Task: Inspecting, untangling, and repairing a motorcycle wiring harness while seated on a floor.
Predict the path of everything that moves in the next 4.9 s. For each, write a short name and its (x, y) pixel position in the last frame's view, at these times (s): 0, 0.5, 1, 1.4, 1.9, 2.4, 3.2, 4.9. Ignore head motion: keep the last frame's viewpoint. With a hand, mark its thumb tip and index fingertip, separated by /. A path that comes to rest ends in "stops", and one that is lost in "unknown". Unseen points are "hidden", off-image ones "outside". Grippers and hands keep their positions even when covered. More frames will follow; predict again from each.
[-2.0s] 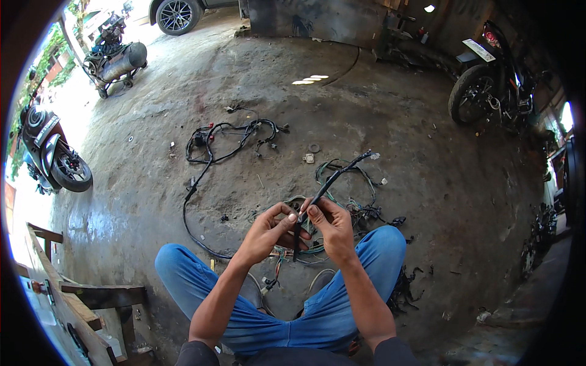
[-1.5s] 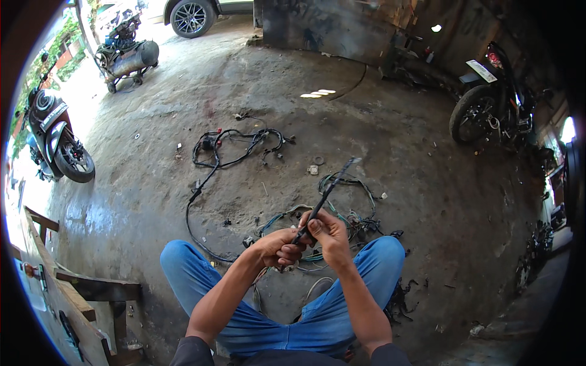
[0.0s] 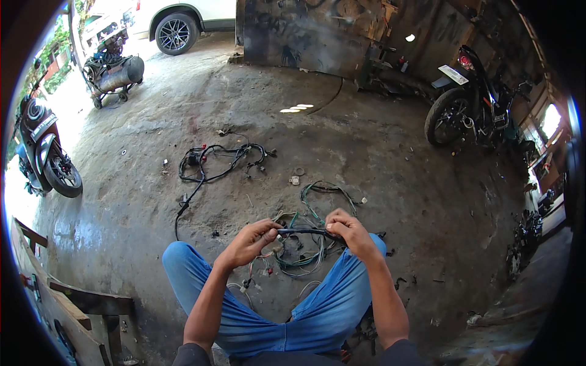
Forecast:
black-wrapped wire with white connector: (304, 231) (298, 211) (298, 234) (279, 231) (295, 203) (318, 261) (293, 233) (273, 221)
strip of black tape: hidden (283, 244) (331, 229) (301, 244) (296, 227) (339, 242) (287, 244) (319, 252)
left hand: (279, 233)/(282, 231) (280, 227)/(281, 236) (271, 243)/(275, 243) (257, 224)/(264, 232) (280, 228)/(289, 234) (293, 268)/(303, 254) (272, 237)/(273, 237) (274, 227)/(281, 226)
right hand: (330, 222)/(328, 226) (293, 258)/(293, 267) (349, 221)/(351, 230) (322, 259)/(323, 267) (330, 231)/(324, 236) (373, 203)/(368, 216) (292, 254)/(293, 245) (319, 255)/(320, 250)

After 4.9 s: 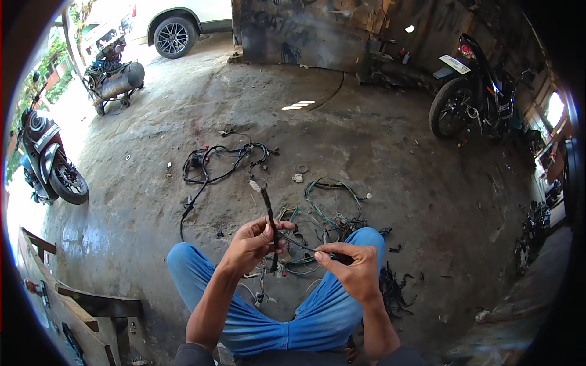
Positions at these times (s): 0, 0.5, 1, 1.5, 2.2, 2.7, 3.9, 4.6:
black-wrapped wire with white connector: (272, 221) (238, 197) (270, 202) (274, 206) (269, 221) (278, 224) (262, 223) (262, 216)
strip of black tape: (319, 252) (375, 232) hidden hidden hidden hidden hidden hidden
left hand: (273, 228)/(281, 226) (236, 204)/(245, 202) (264, 212)/(277, 208) (271, 212)/(279, 202) (267, 231)/(272, 214) (278, 233)/(284, 224) (262, 226)/(267, 220) (247, 213)/(265, 208)
right hand: (319, 256)/(320, 250) (387, 222)/(389, 227) (390, 289)/(396, 280) (375, 333)/(378, 331) (394, 316)/(401, 311) (393, 319)/(392, 313) (395, 289)/(403, 280) (350, 351)/(367, 351)

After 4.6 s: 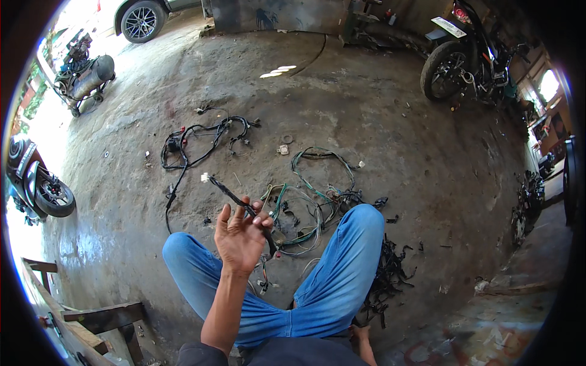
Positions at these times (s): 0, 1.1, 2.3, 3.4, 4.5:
black-wrapped wire with white connector: (245, 206) (279, 214) (292, 228) (305, 218) (309, 220)
orange-handled scissors: hidden (384, 315) (313, 300) (326, 289) (322, 291)
left hand: (228, 204)/(248, 197) (267, 218)/(287, 217) (282, 231)/(297, 232) (309, 247)/(310, 242) (303, 243)/(313, 236)
right hand: (353, 326)/(369, 325) (390, 306)/(391, 307) (303, 296)/(299, 286) (341, 278)/(308, 278) (321, 285)/(305, 281)

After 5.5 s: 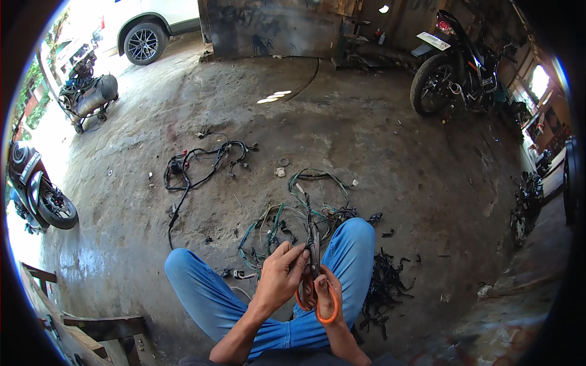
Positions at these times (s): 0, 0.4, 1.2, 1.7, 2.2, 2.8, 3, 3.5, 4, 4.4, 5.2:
black-wrapped wire with white connector: (309, 229) (303, 230) (286, 232) (284, 233) (294, 234) (297, 235) (296, 235) (287, 237) (287, 239) (286, 241) (274, 235)
orange-handled scissors: (317, 279) (317, 282) (312, 287) (313, 290) (308, 291) (309, 290) (312, 290) (319, 292) (325, 289) (326, 290) (312, 295)
left hand: (307, 255)/(305, 246) (301, 257)/(306, 253) (292, 242)/(293, 247) (288, 240)/(286, 250) (287, 236)/(303, 248) (294, 242)/(295, 256) (295, 243)/(293, 256) (290, 250)/(299, 251) (306, 268)/(289, 258) (300, 270)/(287, 255) (270, 231)/(277, 237)
right hand: (322, 278)/(306, 271) (323, 283)/(304, 276) (325, 290)/(295, 283) (294, 300)/(301, 273) (304, 297)/(294, 288) (302, 290)/(297, 282) (300, 288)/(300, 279) (326, 280)/(308, 289) (335, 273)/(314, 290) (335, 274)/(313, 295) (307, 302)/(297, 297)

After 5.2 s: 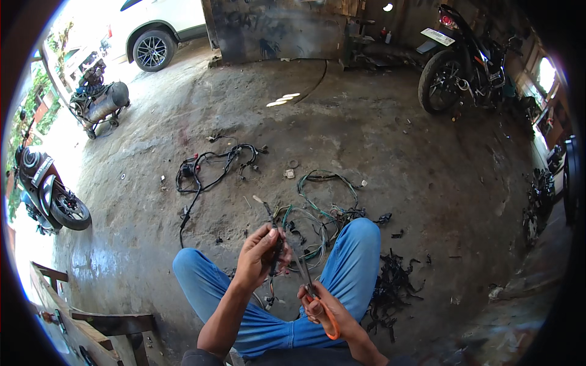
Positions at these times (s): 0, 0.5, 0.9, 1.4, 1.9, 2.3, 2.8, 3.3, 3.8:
black-wrapped wire with white connector: (277, 234) (275, 233) (270, 226) (294, 225) (303, 246) (295, 249) (309, 244) (291, 240) (293, 242)
orange-handled scissors: (313, 295) (310, 295) (402, 263) (371, 319) (377, 326) stops
left hand: (272, 231)/(280, 236) (268, 232)/(281, 232) (269, 230)/(284, 222) (292, 249)/(303, 221) (293, 276)/(307, 248) (275, 265)/(289, 244) (301, 253)/(309, 258) (275, 245)/(296, 258) (278, 246)/(299, 256)
right hand: (307, 301)/(299, 296) (310, 298)/(295, 293) (401, 258)/(401, 254) (384, 299)/(395, 294) (311, 232)/(307, 218) (318, 231)/(319, 229) (326, 227)/(327, 222) (352, 212)/(346, 227) (313, 236)/(308, 227)

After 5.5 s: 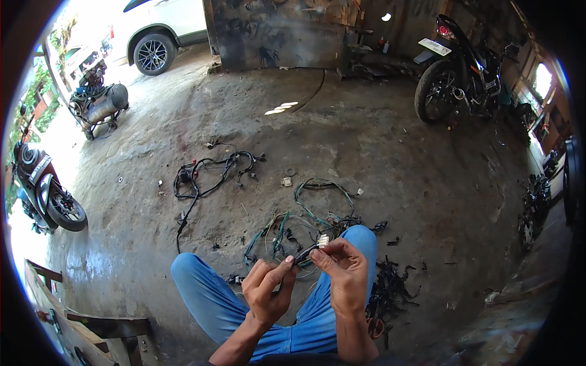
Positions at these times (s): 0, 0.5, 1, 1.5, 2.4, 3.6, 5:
black-wrapped wire with white connector: (300, 257) (290, 263) (282, 263) (300, 254) (291, 248) (287, 243) (286, 242)
orange-handled scissors: (375, 326) (375, 326) (375, 326) (375, 326) (373, 325) (367, 258) (300, 289)
left hand: (293, 269)/(291, 259) (289, 265)/(290, 252) (278, 250)/(287, 256) (293, 261)/(298, 252) (282, 250)/(295, 248) (281, 234)/(293, 235) (279, 240)/(290, 241)
right hand: (315, 253)/(321, 250) (297, 258)/(303, 254) (287, 272)/(290, 264) (300, 264)/(305, 257) (358, 330)/(377, 323) (409, 265)/(373, 260) (300, 310)/(296, 294)

